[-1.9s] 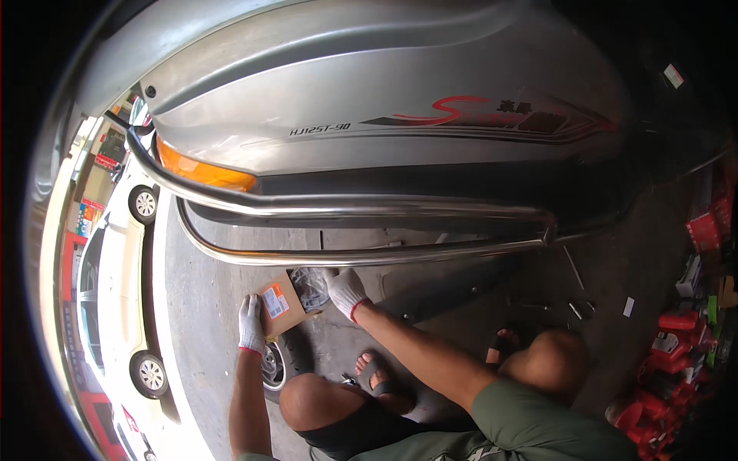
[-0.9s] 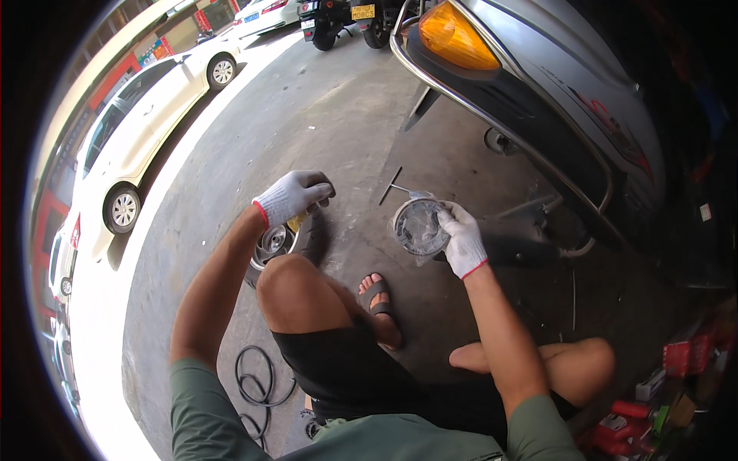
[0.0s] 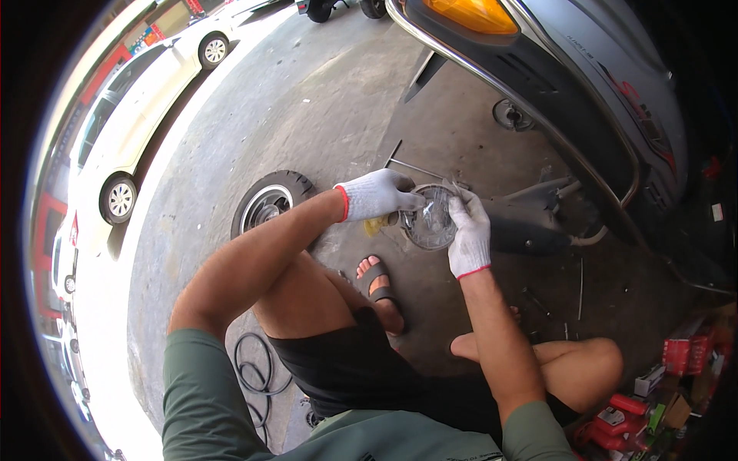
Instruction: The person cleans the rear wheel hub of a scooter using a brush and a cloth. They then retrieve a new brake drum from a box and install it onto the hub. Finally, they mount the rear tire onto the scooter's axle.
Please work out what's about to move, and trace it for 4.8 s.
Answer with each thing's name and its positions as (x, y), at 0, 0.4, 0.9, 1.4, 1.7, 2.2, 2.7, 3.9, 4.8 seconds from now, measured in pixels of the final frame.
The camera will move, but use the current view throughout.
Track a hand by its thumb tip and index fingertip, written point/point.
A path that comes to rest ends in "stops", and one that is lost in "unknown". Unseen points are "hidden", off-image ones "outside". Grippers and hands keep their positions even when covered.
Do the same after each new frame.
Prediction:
ring-shaped metal brake shoe set: (430, 217) (441, 210) (430, 224) (430, 226) (426, 213) (406, 182) (429, 200) (441, 222) (494, 183)
clear plastic bag: (434, 214) (445, 209) (435, 221) (437, 224) (454, 218) (436, 315) stops
yellow cloth: (375, 224) (384, 222) (384, 224) (388, 227) (381, 222) (364, 202) (382, 217) (395, 227) (446, 188)
left hand: (423, 202)/(415, 204) (422, 207)/(418, 202) (424, 202)/(417, 209) (423, 218)/(420, 205) (412, 215)/(413, 196) (394, 186)/(396, 176) (416, 203)/(420, 184) (434, 207)/(437, 193) (488, 164)/(486, 174)
right hand: (456, 198)/(452, 186) (467, 197)/(465, 188) (450, 213)/(445, 205) (454, 211)/(449, 209) (490, 204)/(487, 210) (444, 285)/(449, 273) (440, 224)/(435, 207) (462, 220)/(456, 203) (500, 180)/(493, 168)

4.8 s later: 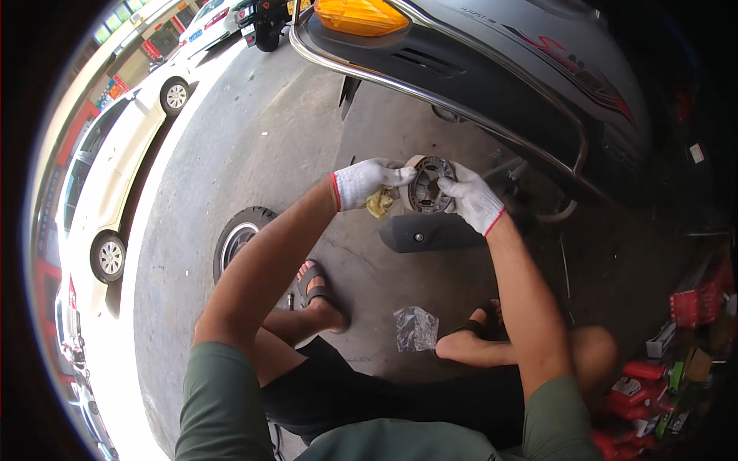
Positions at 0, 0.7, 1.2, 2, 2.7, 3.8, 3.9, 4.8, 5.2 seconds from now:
ring-shaped metal brake shoe set: (430, 186) (446, 163) (462, 144) (461, 126) (460, 122) stops
yellow cloth: (379, 203) (419, 187) (440, 168) hidden hidden hidden hidden (465, 148) (461, 147)
left hand: (414, 169)/(420, 178) (426, 152)/(443, 158) (448, 138)/(458, 145) (445, 130)/(441, 122) (449, 129)/(442, 120) (445, 123)/(440, 119) (445, 122)/(439, 122) (462, 112)/(470, 130) (464, 114)/(471, 125)
right hand: (437, 180)/(429, 170) (453, 149)/(452, 153) (470, 141)/(476, 140) (475, 136)/(476, 129) (473, 135)/(473, 123) (465, 129)/(469, 123) (467, 130)/(471, 124) stops

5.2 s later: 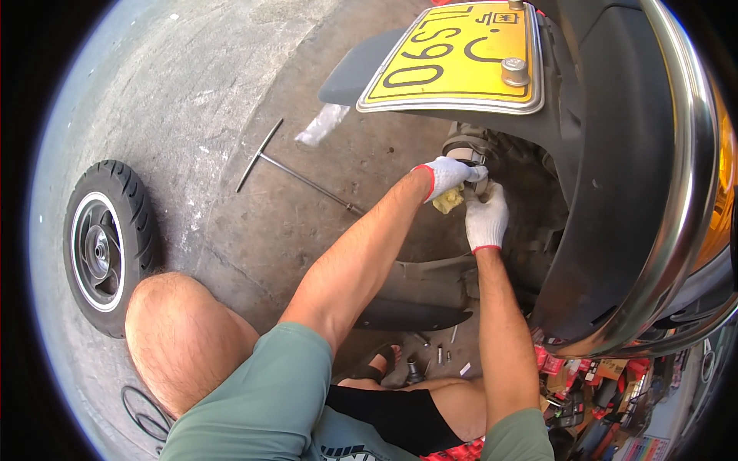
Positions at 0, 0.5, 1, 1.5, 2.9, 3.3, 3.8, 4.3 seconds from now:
yellow cloth: (447, 201) (451, 201) (448, 200) (460, 207) (454, 209) (457, 209) (470, 211) (480, 214)
left hand: (481, 174)/(473, 181) (486, 171)/(477, 180) (482, 171)/(474, 179) (485, 178)/(449, 168) (479, 178)/(465, 174) (483, 180)/(472, 183) (492, 183)/(441, 166) (497, 182)/(435, 166)
right hand: (467, 188)/(478, 192) (464, 188)/(476, 193) (463, 185)/(475, 194) (499, 196)/(507, 189) (469, 186)/(481, 187) (471, 184)/(480, 187) (484, 187)/(492, 181) (493, 190)/(497, 173)

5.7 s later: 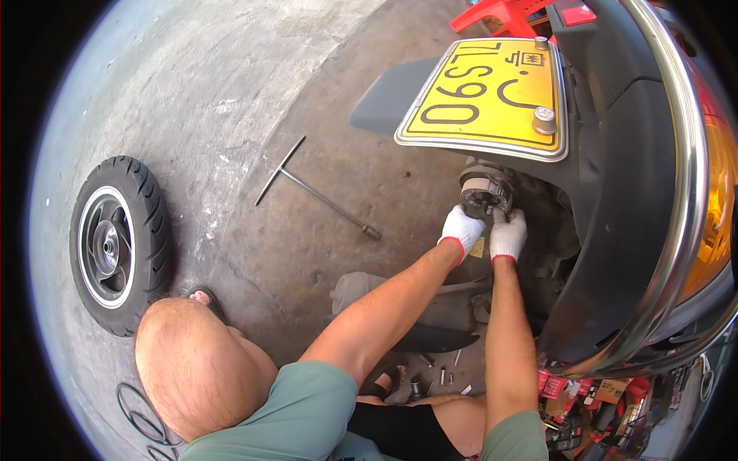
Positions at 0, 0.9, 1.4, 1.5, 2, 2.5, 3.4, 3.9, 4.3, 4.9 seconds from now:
yellow cloth: (477, 247) (450, 219) (446, 217) (447, 217) (441, 208) (440, 225) (421, 173) (425, 174) (382, 179) (448, 349)
left hand: (481, 222)/(471, 207) (463, 190)/(454, 179) (463, 190)/(457, 180) (460, 187)/(454, 178) (448, 179)/(446, 176) (434, 201)/(445, 211) (371, 201)/(374, 200) (351, 206)/(346, 205) (305, 215)/(299, 217) (317, 241)/(310, 237)
right hand: (496, 207)/(504, 214) (474, 234)/(481, 228) (472, 242)/(477, 236) (472, 242)/(477, 236) (476, 246)/(479, 239) (438, 233)/(441, 219) (422, 175)/(425, 167) (421, 170)/(422, 166) (378, 174)/(377, 173) (450, 343)/(451, 343)

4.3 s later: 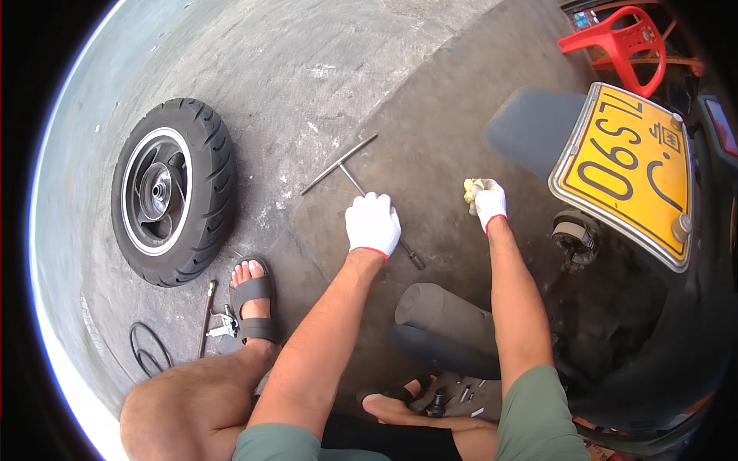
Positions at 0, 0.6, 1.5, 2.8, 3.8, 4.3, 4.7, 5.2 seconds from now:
yellow cloth: (473, 190) (495, 380) (523, 441) (518, 430) (468, 401) (386, 369) hidden hidden
scooter wheel with black tire: (172, 191) (172, 191) (172, 191) (172, 191) (172, 180) (161, 165) (141, 179) (139, 148)
left hand: (391, 208)/(383, 208) (399, 240)/(391, 234) (177, 149)/(192, 116) (197, 262)/(190, 250) (121, 258)/(135, 236) (98, 222)/(108, 209) (129, 236)/(89, 242) (132, 254)/(92, 233)
right hand: (471, 183)/(470, 182) (499, 376)/(499, 375) (534, 431)/(534, 424) (536, 420)/(535, 413) (460, 404)/(455, 399) (375, 374)/(373, 360) (93, 268)/(103, 216) (109, 254)/(96, 143)

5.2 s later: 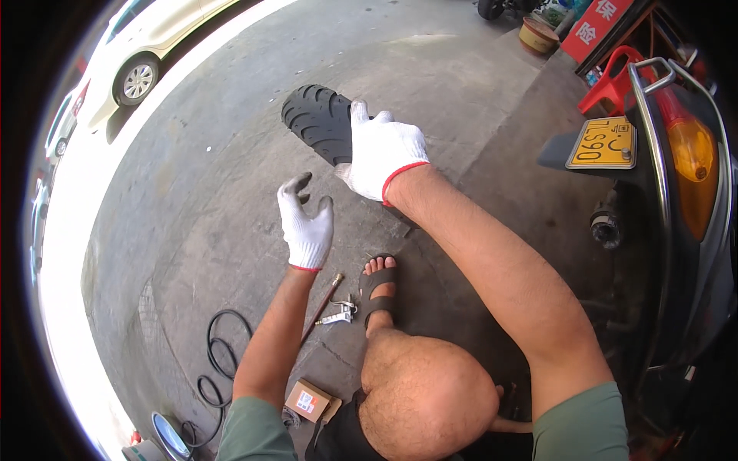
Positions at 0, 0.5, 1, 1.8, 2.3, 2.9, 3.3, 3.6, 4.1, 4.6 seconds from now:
yellow cloth: hidden hidden (557, 249) (545, 295) (560, 270) (572, 278) (581, 279) (582, 282) (595, 281) (613, 276)
scooter wheel with black tire: (346, 141) (408, 155) (512, 197) (592, 254) (605, 263) (587, 238) (577, 230) (578, 224) (580, 230) (593, 230)
left hand: (328, 197)/(304, 167) (343, 152)/(357, 87) (526, 215)/(572, 172) (545, 228)/(584, 172) (577, 249)/(621, 222) (517, 211)/(528, 171) (507, 216)/(508, 181) (513, 233)/(512, 186) (532, 245)/(523, 197) (561, 229)/(548, 202)
right hand: (349, 168)/(371, 110) (449, 204)/(474, 146) (544, 243)/(572, 219) (559, 269)/(558, 267) (578, 243)/(574, 249) (580, 252)/(582, 249) (588, 254)/(588, 255) (589, 263)/(588, 264) (602, 264)/(602, 261) (619, 259)/(619, 259)

